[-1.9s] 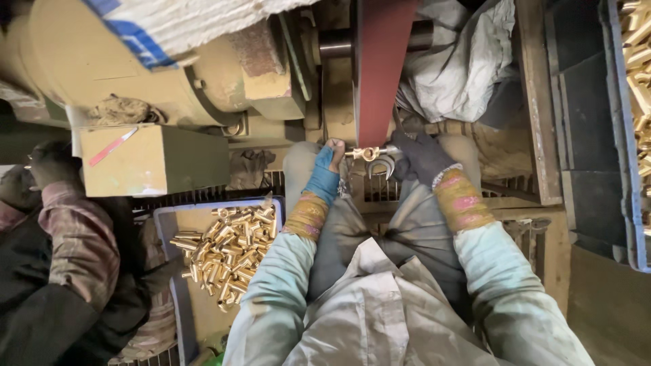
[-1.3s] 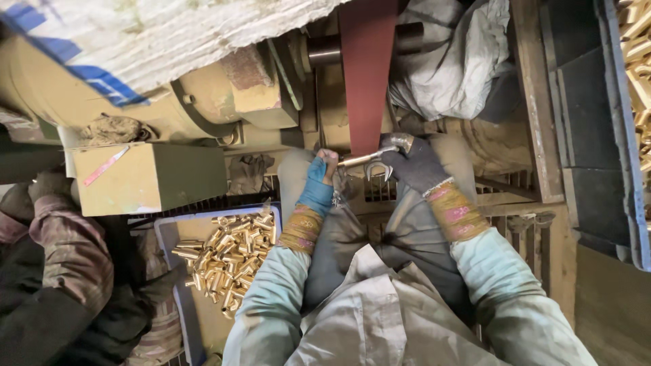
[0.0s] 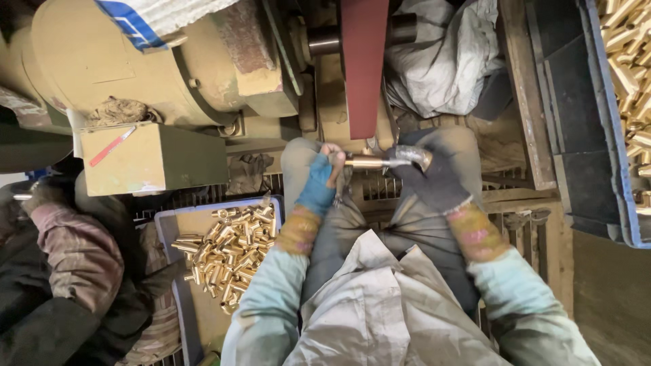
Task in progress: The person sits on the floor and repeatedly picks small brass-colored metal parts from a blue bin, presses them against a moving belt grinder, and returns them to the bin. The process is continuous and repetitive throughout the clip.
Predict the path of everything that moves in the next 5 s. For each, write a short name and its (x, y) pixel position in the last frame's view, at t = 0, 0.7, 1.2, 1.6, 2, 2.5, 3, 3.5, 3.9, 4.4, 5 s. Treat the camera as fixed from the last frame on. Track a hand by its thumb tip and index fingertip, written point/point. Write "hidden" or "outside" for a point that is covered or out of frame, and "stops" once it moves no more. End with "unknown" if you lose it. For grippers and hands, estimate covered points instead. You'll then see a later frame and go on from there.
brass tee fitting: (366, 162) (366, 148) (368, 148) (363, 148) (362, 146) (360, 149) (349, 183) (262, 228) hidden hidden hidden
left hand: (343, 154)/(342, 156) (342, 136)/(345, 140) (341, 133)/(346, 140) (340, 139)/(342, 144) (336, 135)/(338, 141) (334, 138)/(338, 143) (338, 172)/(334, 166) (248, 229)/(244, 226) (234, 235)/(229, 236) (295, 178)/(294, 177) (325, 165)/(321, 163)
right hand: (399, 168)/(393, 155) (394, 137)/(392, 144) (396, 132)/(392, 143) (387, 146)/(384, 144) (389, 129)/(385, 141) (384, 137)/(380, 142) (360, 202)/(367, 195) (351, 229)/(347, 215) (406, 193)/(406, 177) (584, 166)/(600, 152) (647, 155)/outside

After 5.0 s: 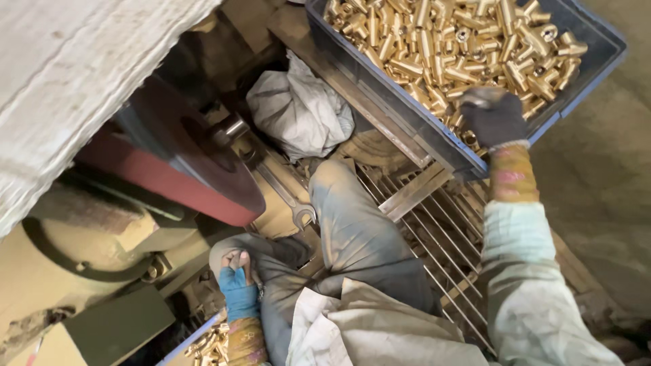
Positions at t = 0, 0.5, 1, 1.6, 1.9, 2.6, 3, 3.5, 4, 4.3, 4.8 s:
brass tee fitting: hidden (383, 242) (341, 243) (296, 254) (286, 224) (285, 219) (286, 218) (278, 218) (283, 221) (278, 222) (275, 227)
left hand: (245, 254)/(243, 253) (371, 242)/(355, 226) (326, 238)/(322, 235) (279, 255)/(277, 252) (267, 227)/(269, 229) (266, 220)/(268, 224) (267, 219)/(269, 222) (261, 222)/(267, 223) (262, 223)/(266, 226) (261, 225)/(266, 228) (259, 230)/(262, 234)
right hand: (463, 107)/(476, 98) (387, 230)/(382, 218) (360, 261)/(358, 242) (324, 255)/(311, 239) (306, 220)/(299, 212) (296, 204)/(297, 208) (294, 195)/(300, 205) (292, 212)/(287, 207) (284, 200)/(286, 206) (281, 209)/(283, 210) (283, 213)/(279, 209)

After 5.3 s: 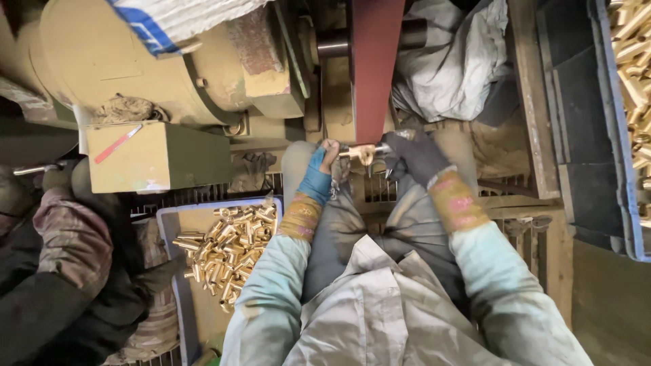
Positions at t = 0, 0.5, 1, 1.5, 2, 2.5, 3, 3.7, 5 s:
brass tee fitting: (362, 153) (373, 158) (372, 147) (373, 150) (370, 151) (363, 155) (261, 201) hidden hidden
left hand: (337, 146)/(339, 150) (351, 151)/(350, 153) (348, 137)/(349, 143) (348, 135)/(351, 139) (345, 142)/(347, 145) (347, 145)/(346, 142) (247, 205)/(245, 200) (229, 191)/(235, 197) (309, 162)/(304, 151)
right hand: (387, 141)/(386, 142) (399, 168)/(395, 155) (399, 147)/(396, 141) (401, 135)/(399, 149) (393, 153)/(390, 147) (382, 159)/(383, 154) (387, 213)/(387, 197) (478, 195)/(492, 179) outside

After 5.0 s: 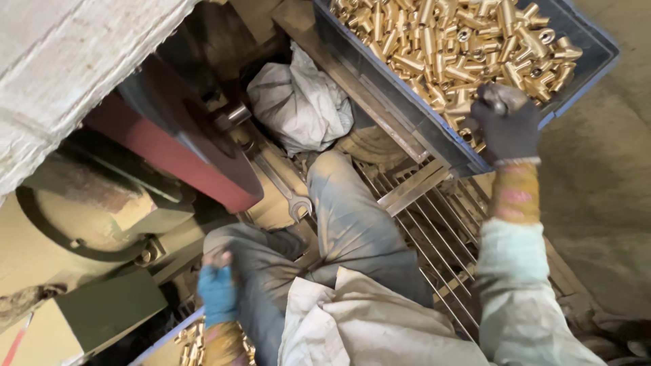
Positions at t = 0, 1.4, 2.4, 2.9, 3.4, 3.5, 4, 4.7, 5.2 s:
brass tee fitting: hidden (304, 253) (280, 214) (281, 213) (277, 210) (273, 209) (275, 214) (267, 213) (271, 218)
left hand: (227, 257)/(220, 250) (289, 252)/(288, 251) (262, 217)/(265, 220) (263, 216)/(265, 221) (255, 213)/(262, 216) (255, 215)/(261, 216) (257, 217)/(260, 219) (251, 219)/(257, 222) (257, 223)/(259, 226)
right hand: (475, 113)/(477, 101) (318, 272)/(307, 243) (294, 201)/(289, 197) (290, 192)/(293, 199) (291, 190)/(295, 195) (290, 201)/(283, 198) (282, 199)/(282, 200) (282, 206)/(277, 198) (278, 203)/(275, 200)

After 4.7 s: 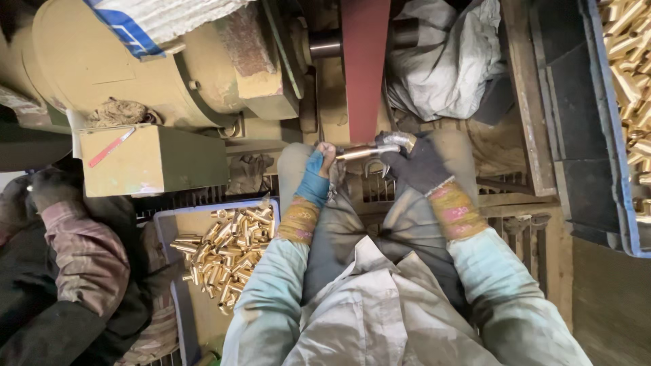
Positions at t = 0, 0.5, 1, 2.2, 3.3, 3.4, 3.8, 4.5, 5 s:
brass tee fitting: (356, 153) (356, 159) (358, 156) (367, 157) (363, 156) (370, 154) (346, 208) hidden hidden
left hand: (332, 148)/(336, 154) (333, 155)/(333, 158) (333, 148)/(334, 154) (344, 148)/(344, 153) (338, 145)/(339, 149) (343, 143)/(346, 143) (326, 196)/(324, 186) (198, 236)/(209, 235) (270, 199)/(270, 182)
right hand: (384, 156)/(380, 146) (381, 150)/(376, 145) (382, 139)/(382, 144) (392, 154)/(389, 151) (388, 145)/(386, 150) (392, 145)/(388, 149) (359, 228)/(363, 218) (409, 220)/(412, 207) (624, 177)/(648, 169)

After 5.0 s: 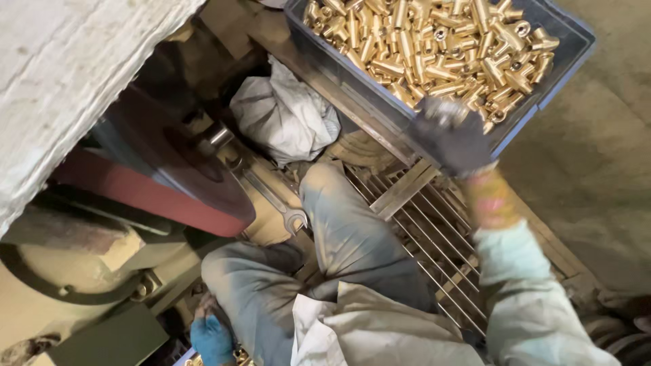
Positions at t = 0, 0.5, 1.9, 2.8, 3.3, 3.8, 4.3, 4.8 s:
brass tee fitting: hidden hidden (287, 265) (272, 223) (272, 225) (272, 222) (263, 225) (266, 225)
left hand: (216, 317)/(208, 303) (220, 303)/(206, 301) (272, 268)/(271, 266) (256, 228)/(261, 233) (251, 229)/(258, 233) (249, 227)/(257, 231) stops
right hand: (414, 131)/(416, 119) (425, 97)/(419, 93) (302, 273)/(297, 252) (287, 212)/(283, 207) (285, 206)/(285, 210) (288, 209)/(286, 200) (277, 213)/(271, 208) (269, 200)/(276, 210)

